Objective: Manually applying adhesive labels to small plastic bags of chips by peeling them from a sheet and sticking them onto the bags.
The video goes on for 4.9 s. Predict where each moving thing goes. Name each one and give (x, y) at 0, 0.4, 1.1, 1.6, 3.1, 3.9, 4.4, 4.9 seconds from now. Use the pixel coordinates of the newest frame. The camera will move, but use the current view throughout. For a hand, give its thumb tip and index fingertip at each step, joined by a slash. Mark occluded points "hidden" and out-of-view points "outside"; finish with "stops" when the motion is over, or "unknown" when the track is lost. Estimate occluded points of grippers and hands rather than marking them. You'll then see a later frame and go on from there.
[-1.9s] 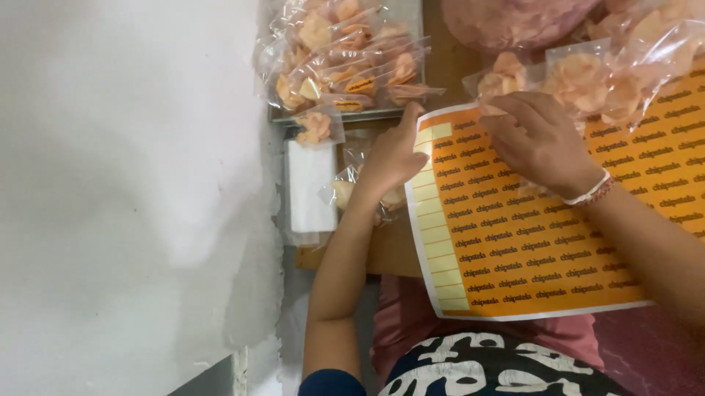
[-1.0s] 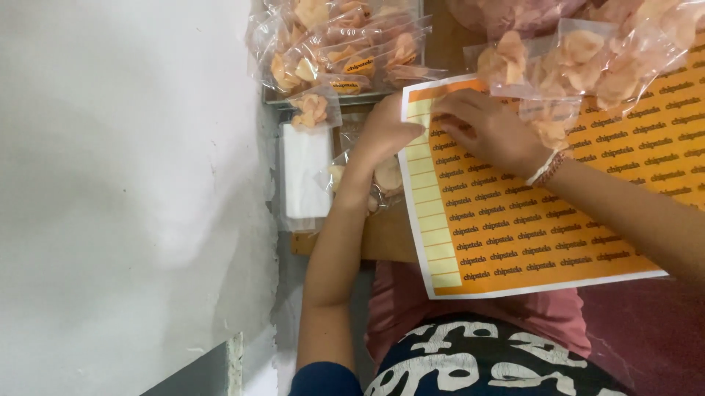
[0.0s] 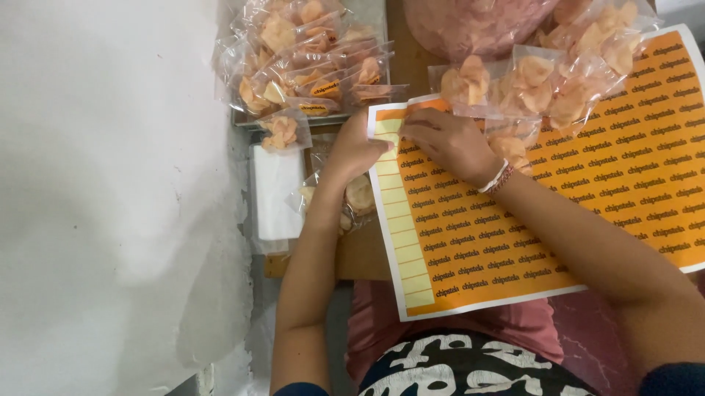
orange label sheet: (545, 187) (548, 188) (548, 191) (548, 190) (547, 194) (539, 200) stops
small clear bag of orange chips: hidden hidden hidden hidden hidden (336, 159) (335, 157) (313, 137)
orange chipstela label: hidden hidden hidden (410, 131) (427, 114) (408, 123) stops
left hand: (397, 148)/(386, 115) (396, 147)/(387, 111) (396, 144)/(381, 105) (393, 144)/(382, 103) (387, 144)/(375, 114) (328, 141)/(316, 135) (326, 162)/(309, 149) (316, 118)/(311, 94)
right hand: (416, 130)/(403, 133) (413, 130)/(403, 130) (422, 130)/(412, 133) (416, 137)/(404, 134) (443, 112)/(437, 113) (422, 124)/(422, 116) (419, 123)/(419, 117) (424, 122)/(426, 114)

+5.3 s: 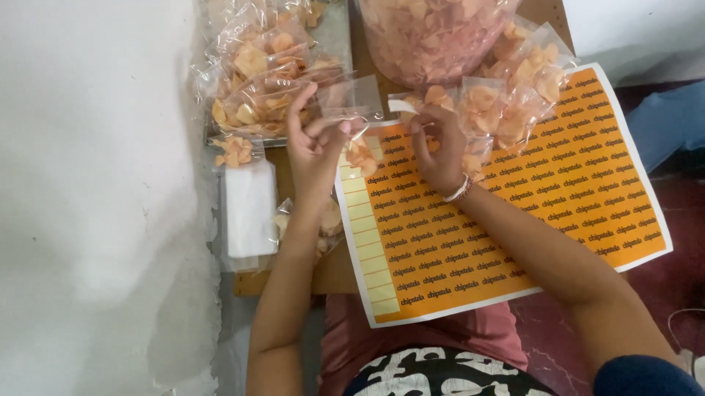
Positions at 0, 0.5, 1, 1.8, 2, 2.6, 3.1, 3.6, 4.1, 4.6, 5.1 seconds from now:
small clear bag of orange chips: (357, 134) (376, 156) (371, 158) (376, 158) (372, 158) (374, 153) (375, 156) (374, 158) (393, 138) (389, 144) (381, 146)
orange chipstela label: (401, 106) (421, 97) (420, 87) (407, 95) (415, 92) (411, 105) (408, 105) (406, 104) (437, 86) (422, 112) (439, 93)
left hand: (345, 122)/(311, 86) (374, 141)/(374, 129) (360, 137)/(373, 141) (370, 138)/(374, 132) (351, 129)/(362, 122) (359, 133)/(369, 133) (368, 138)/(354, 109) (362, 135)/(372, 131) (408, 159)/(398, 129) (392, 151)/(378, 119) (374, 141)/(368, 111)
right hand: (419, 121)/(416, 113) (404, 130)/(433, 103) (425, 131)/(436, 97) (397, 138)/(427, 101) (418, 137)/(432, 100) (403, 129)/(427, 103) (396, 133)/(418, 106) (392, 133)/(395, 132) (408, 125)/(454, 98) (424, 140)/(438, 120) (427, 124)/(453, 103)

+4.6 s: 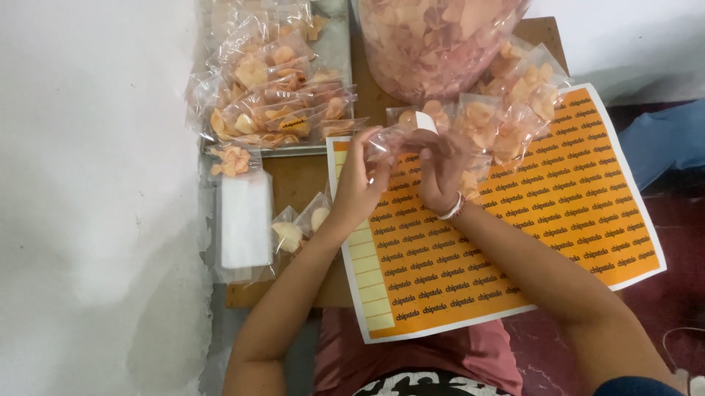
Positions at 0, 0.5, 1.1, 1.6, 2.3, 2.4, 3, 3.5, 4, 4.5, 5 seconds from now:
small clear bag of orange chips: (392, 152) (383, 154) (386, 153) (376, 148) stops
orange chipstela label: (425, 122) (443, 103) (431, 92) (414, 114) (393, 154) (394, 154) (417, 128) (415, 117) (434, 112) (446, 119) (424, 125)
left hand: (394, 159)/(382, 127) (377, 148)/(372, 119) (390, 155)/(382, 130) (379, 148)/(372, 129) (389, 144)/(385, 130) (386, 147)/(382, 129) stops
right hand: (426, 149)/(441, 130) (430, 134)/(456, 113) (404, 136)/(450, 103) (429, 125)/(435, 115) (408, 147)/(404, 147) (409, 144)/(406, 149) (412, 131)/(421, 126) (422, 125)/(428, 125) (431, 117)/(434, 109) (450, 118)/(445, 106) (430, 122)/(427, 112)

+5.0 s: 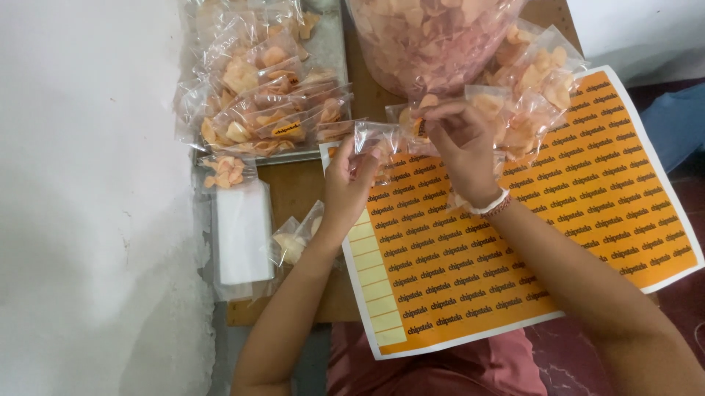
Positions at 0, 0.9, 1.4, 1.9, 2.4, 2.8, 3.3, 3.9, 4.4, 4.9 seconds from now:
orange chipstela label: (421, 128) (395, 143) (389, 149) (383, 157) (385, 156) (387, 155) (386, 156) (390, 156) (375, 150) (384, 155)
left hand: (378, 153)/(368, 134) (374, 151)/(369, 135) (372, 156)/(371, 138) (377, 160)/(373, 137) (378, 161)/(377, 138) (381, 160)/(379, 136) (383, 160)/(382, 138) (381, 157)/(384, 141) (363, 150)/(364, 133) (371, 153)/(375, 138)
right hand: (428, 123)/(423, 114) (402, 148)/(403, 102) (396, 152)/(392, 115) (391, 154)/(395, 112) (393, 156)/(394, 123) (391, 154)/(398, 125) (390, 154)/(396, 129) (405, 147)/(399, 140) (424, 126)/(412, 123) (381, 168)/(393, 137)

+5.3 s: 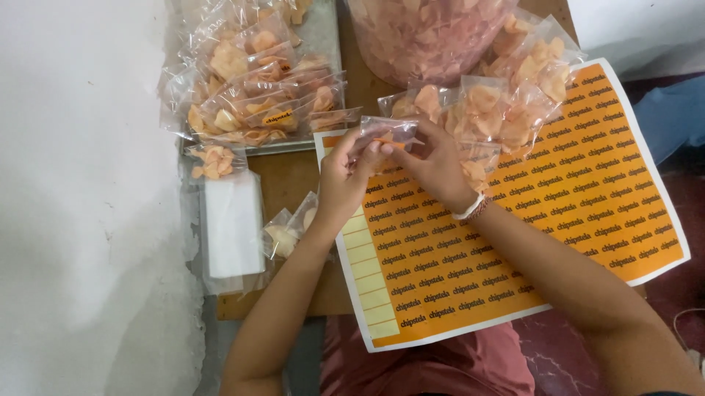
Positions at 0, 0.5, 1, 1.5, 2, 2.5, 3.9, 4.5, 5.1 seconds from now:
small clear bag of orange chips: (386, 146) (380, 147) (376, 147) (376, 146) (379, 144) (384, 148) (313, 60) stops
orange chipstela label: (389, 143) (381, 144) (379, 143) (379, 142) (380, 140) (384, 148) (313, 55) stops
left hand: (380, 146)/(381, 126) (372, 143)/(377, 124) (363, 142)/(370, 128) (361, 141)/(365, 124) (383, 145)/(375, 126) (390, 157)/(378, 128) (396, 172)/(400, 151) (326, 137)/(325, 126) (362, 184)/(339, 158)
right hand: (381, 152)/(389, 131) (386, 149)/(392, 139) (397, 135)/(388, 134) (411, 128)/(390, 132) (389, 149)/(390, 142) (396, 138)/(390, 126) (328, 40)/(320, 40) (354, 70)/(332, 53) (384, 159)/(378, 149)

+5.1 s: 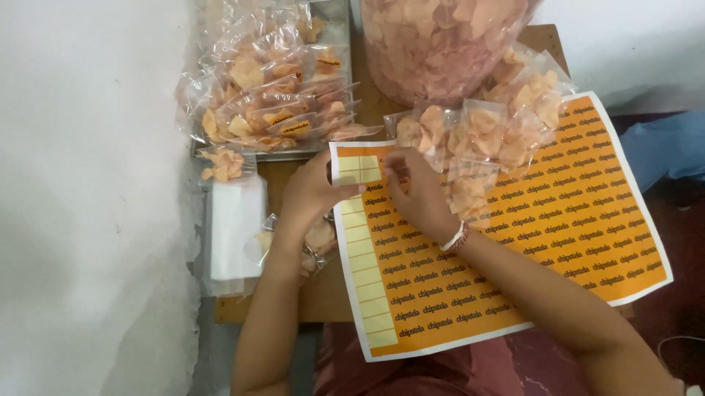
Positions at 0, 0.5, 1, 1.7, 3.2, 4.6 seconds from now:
orange chipstela label: (373, 188) hidden hidden (377, 180) (386, 169) (387, 162)
small clear bag with round pale chip: (319, 234) (319, 234) (319, 234) (319, 234) (319, 234) (325, 180)
left hand: (367, 192)/(345, 166) (360, 186)/(345, 144) (363, 183)/(343, 146) (359, 178)/(338, 153) (358, 181)/(342, 165) (307, 167)/(309, 156)
right hand: (389, 169)/(384, 159) (376, 187)/(369, 172) (373, 183)/(366, 178) (376, 183)/(368, 182) (393, 165)/(392, 162) (390, 166)/(396, 150)

